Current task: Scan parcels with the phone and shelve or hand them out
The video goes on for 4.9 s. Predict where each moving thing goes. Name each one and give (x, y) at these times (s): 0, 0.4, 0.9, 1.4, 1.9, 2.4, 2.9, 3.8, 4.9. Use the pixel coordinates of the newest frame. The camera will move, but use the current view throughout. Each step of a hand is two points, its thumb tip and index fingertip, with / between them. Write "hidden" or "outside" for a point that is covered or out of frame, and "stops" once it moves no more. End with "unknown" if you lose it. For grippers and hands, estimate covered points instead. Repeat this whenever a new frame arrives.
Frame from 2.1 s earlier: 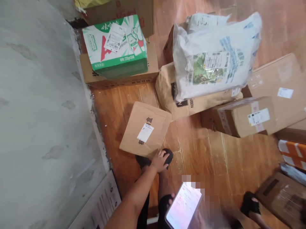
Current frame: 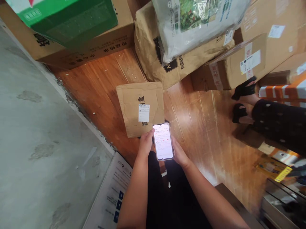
smartphone: (163, 142) (163, 141) (164, 140) (179, 156) (211, 170) (192, 153) (165, 124) stops
left hand: (154, 130)/(159, 133) (155, 133)/(160, 134) (159, 139)/(162, 135) (166, 150)/(171, 142) (178, 177)/(180, 174) (176, 166)/(178, 164) (174, 164)/(176, 161) (175, 162)/(177, 158) (173, 159)/(175, 155)
right hand: (171, 138)/(164, 134) (173, 137)/(164, 135) (174, 136)/(165, 134) (192, 151)/(178, 143) (234, 181)/(205, 153) (201, 175)/(190, 143) (166, 138)/(165, 120) stops

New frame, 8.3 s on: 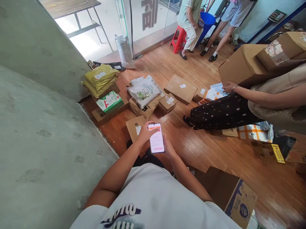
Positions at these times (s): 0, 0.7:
left hand: (159, 130)/(155, 123) (150, 127)/(154, 121)

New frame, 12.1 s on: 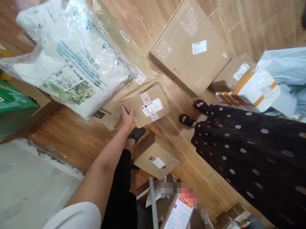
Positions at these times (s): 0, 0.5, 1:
left hand: (132, 109)/(124, 104) (139, 123)/(139, 120) (131, 118)/(138, 115)

